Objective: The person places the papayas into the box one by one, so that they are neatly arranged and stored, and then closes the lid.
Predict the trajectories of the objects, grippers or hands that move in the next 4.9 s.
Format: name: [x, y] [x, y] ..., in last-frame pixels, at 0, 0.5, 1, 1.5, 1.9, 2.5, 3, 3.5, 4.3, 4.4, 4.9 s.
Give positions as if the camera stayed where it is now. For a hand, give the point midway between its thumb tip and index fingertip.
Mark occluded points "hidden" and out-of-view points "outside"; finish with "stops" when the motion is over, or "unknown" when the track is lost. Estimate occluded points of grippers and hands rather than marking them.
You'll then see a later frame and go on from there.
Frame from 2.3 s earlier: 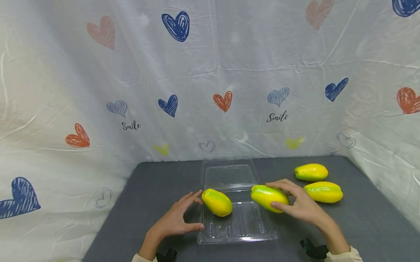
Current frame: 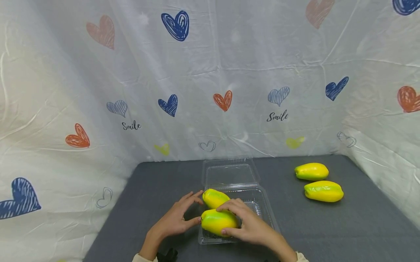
right hand: [217, 222] [217, 225] [219, 222] [224, 214] [233, 208] [251, 202] [268, 196] [283, 192] [304, 185] [306, 185] [316, 183]

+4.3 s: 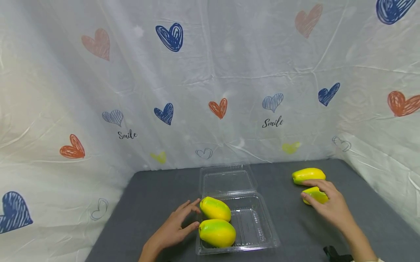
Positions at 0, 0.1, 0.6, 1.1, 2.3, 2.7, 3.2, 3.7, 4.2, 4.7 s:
right hand: [301, 190] [302, 190] [313, 188] [318, 188] [321, 192] [320, 194] [318, 194] [317, 195] [315, 196] [314, 194]

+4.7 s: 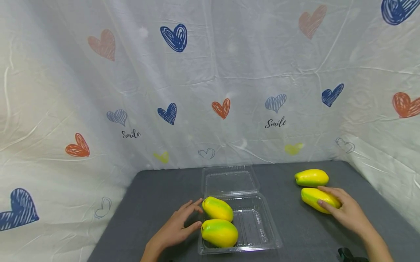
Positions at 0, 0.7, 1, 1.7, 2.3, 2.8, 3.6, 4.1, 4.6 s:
yellow-green papaya: [320, 200] [313, 197] [311, 196] [303, 195] [297, 195] [288, 195] [268, 196] [258, 198] [251, 203]
right hand: [316, 195] [311, 191] [310, 190] [302, 189] [296, 189] [287, 191] [267, 192] [256, 195] [250, 199]

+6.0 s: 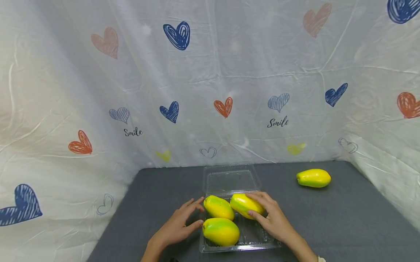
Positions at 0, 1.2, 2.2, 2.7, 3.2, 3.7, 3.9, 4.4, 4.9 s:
right hand: [245, 204] [245, 206] [247, 204] [252, 200] [262, 193] [274, 191] [280, 190] [290, 187] [297, 184]

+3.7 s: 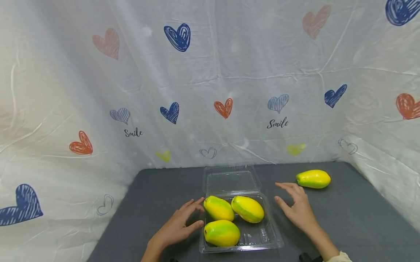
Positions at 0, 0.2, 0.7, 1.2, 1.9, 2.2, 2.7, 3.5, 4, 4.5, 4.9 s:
right hand: [274, 192] [280, 191] [290, 188] [297, 185] [307, 178] [310, 176] [312, 175] [312, 175] [313, 176] stops

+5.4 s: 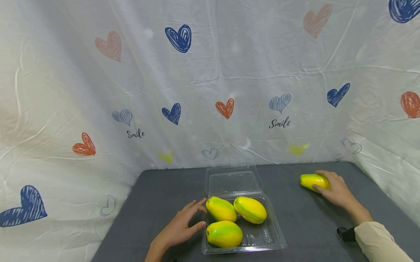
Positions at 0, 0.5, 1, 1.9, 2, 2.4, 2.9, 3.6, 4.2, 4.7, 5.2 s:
yellow-green papaya: [316, 183] [316, 183] [310, 183] [302, 185] [302, 185] [300, 185] [297, 186] [294, 186] [291, 187] [286, 188] [281, 190]
right hand: [313, 179] [312, 180] [308, 180] [299, 182] [299, 182] [298, 182] [296, 183] [293, 183] [290, 183] [285, 184] [280, 186]

